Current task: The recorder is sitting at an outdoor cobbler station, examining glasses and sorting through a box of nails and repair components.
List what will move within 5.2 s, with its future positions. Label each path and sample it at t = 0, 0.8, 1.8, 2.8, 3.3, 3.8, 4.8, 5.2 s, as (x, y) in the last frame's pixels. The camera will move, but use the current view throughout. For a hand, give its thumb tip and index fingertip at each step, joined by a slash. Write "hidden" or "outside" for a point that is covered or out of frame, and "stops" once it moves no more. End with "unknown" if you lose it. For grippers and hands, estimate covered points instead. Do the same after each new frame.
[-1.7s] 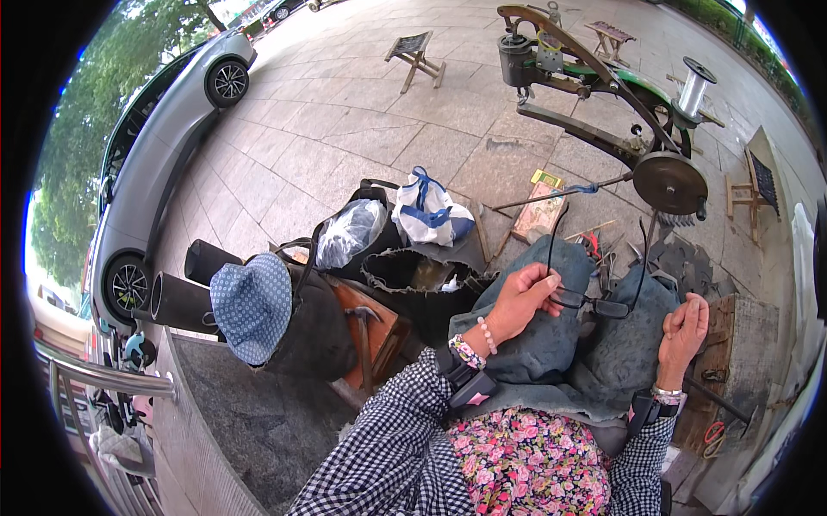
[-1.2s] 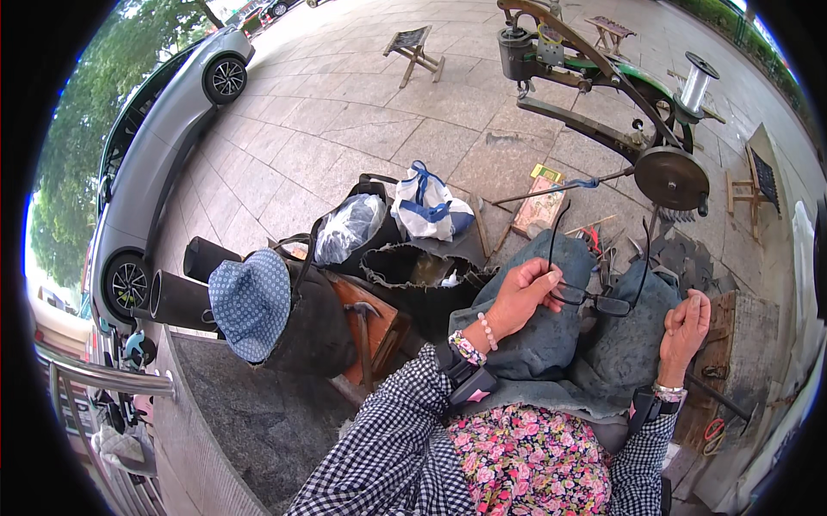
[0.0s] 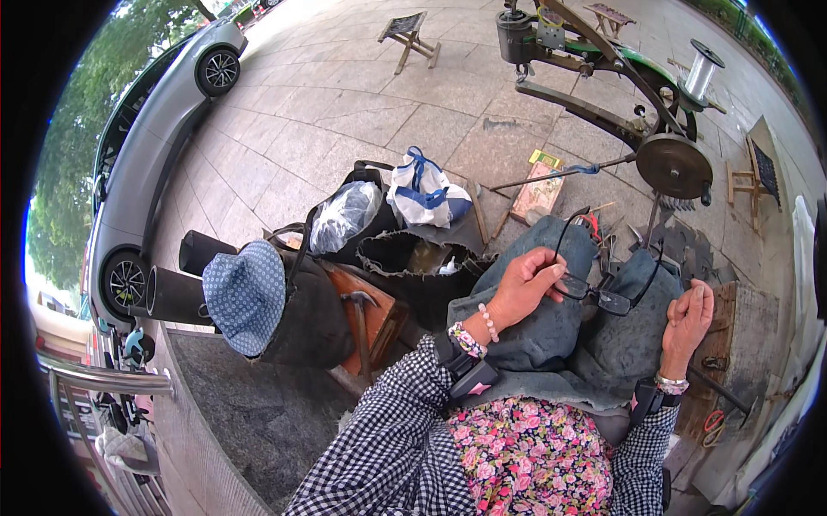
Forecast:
black-framed eyeglasses: (593, 293) (593, 296) (593, 296) (593, 297) (593, 297) (594, 297) (595, 302) (600, 335)

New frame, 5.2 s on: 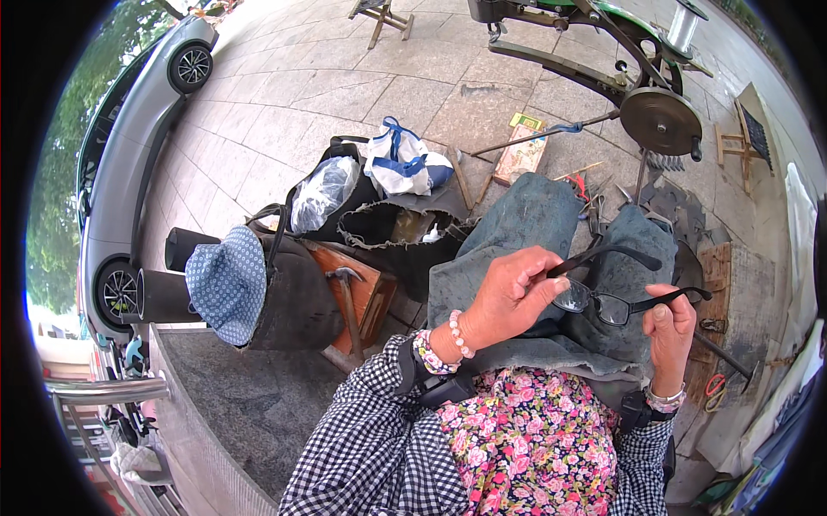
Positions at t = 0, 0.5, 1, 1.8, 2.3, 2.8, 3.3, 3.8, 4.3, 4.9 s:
black-framed eyeglasses: (592, 297) (593, 316) (588, 316) (572, 303) (559, 306) (567, 302) (567, 300) (563, 294) (561, 287) (553, 306)
left hand: (555, 281)/(559, 272) (560, 304)/(562, 288) (547, 289)/(548, 274) (528, 276)/(530, 261) (515, 280)/(516, 270) (524, 275)/(526, 261) (525, 274)/(526, 261) (520, 265)/(520, 256) stops
right hand: (659, 305)/(652, 288) (666, 321)/(652, 305) (678, 320)/(665, 297) unknown

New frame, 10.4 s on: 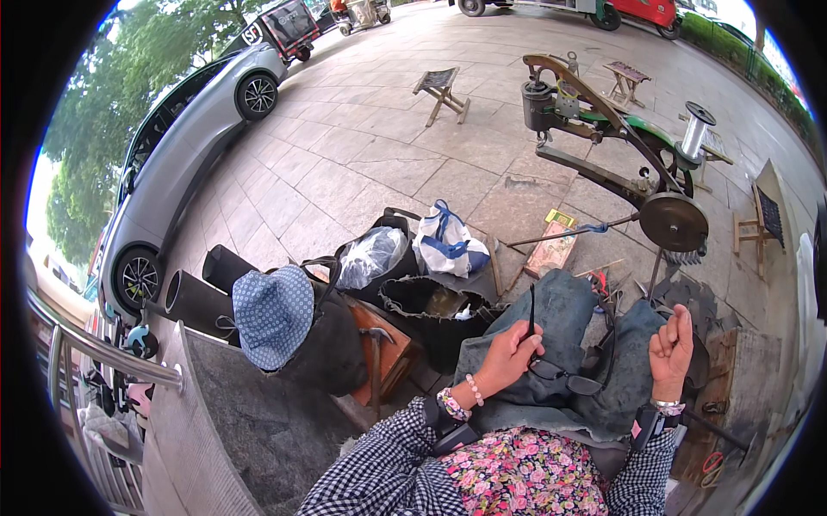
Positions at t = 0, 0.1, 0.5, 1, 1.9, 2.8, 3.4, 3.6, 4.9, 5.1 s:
right hand: (687, 315)/(678, 306) (686, 315)/(677, 306) (685, 316)/(676, 307) (684, 316)/(676, 307) (684, 316)/(676, 308) (665, 327)/(654, 320) (616, 374)/(613, 363) (615, 373)/(611, 366) (601, 388)/(606, 378) (600, 390)/(606, 381)

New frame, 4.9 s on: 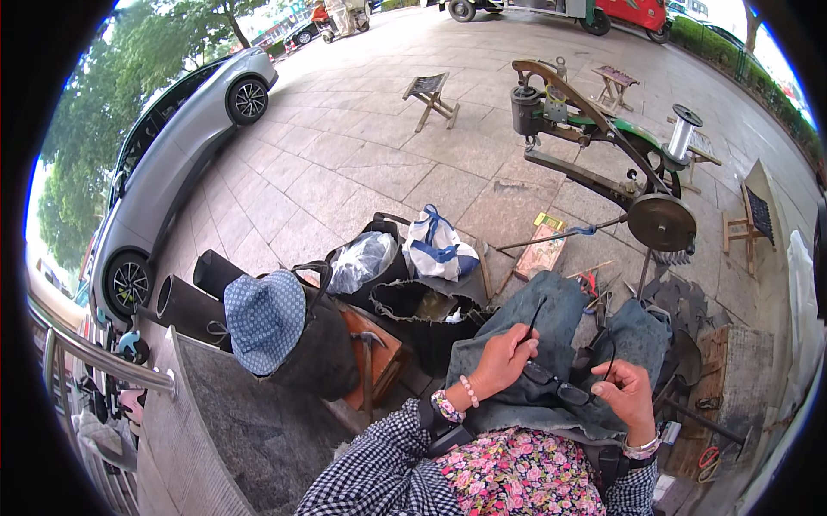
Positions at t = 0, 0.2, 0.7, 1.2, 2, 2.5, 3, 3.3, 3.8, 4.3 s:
right hand: (594, 386)/(598, 376) (593, 388)/(598, 379) (596, 385)/(597, 381) (595, 386)/(599, 385) (595, 384)/(594, 385) (596, 383)/(592, 389) (586, 397)/(601, 399) (586, 397)/(589, 389) (609, 397)/(612, 384) outside

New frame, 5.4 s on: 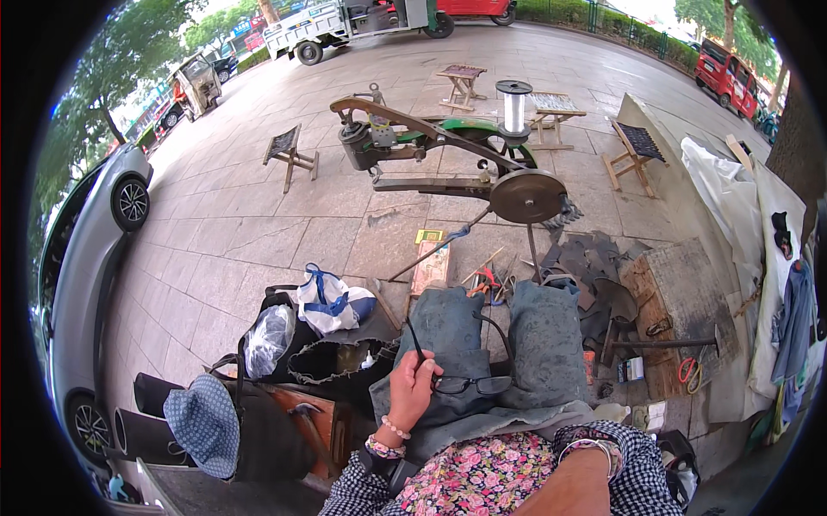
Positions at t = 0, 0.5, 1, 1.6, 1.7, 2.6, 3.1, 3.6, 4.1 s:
black-framed eyeglasses: (472, 383) (470, 383) (469, 382) (474, 382) (474, 381) (472, 379) (470, 382) (468, 382) (506, 380)
right hand: outside outside outside outside outside (673, 48)/outside (740, 83)/(751, 55) (754, 162)/(759, 137) (554, 383)/(548, 363)

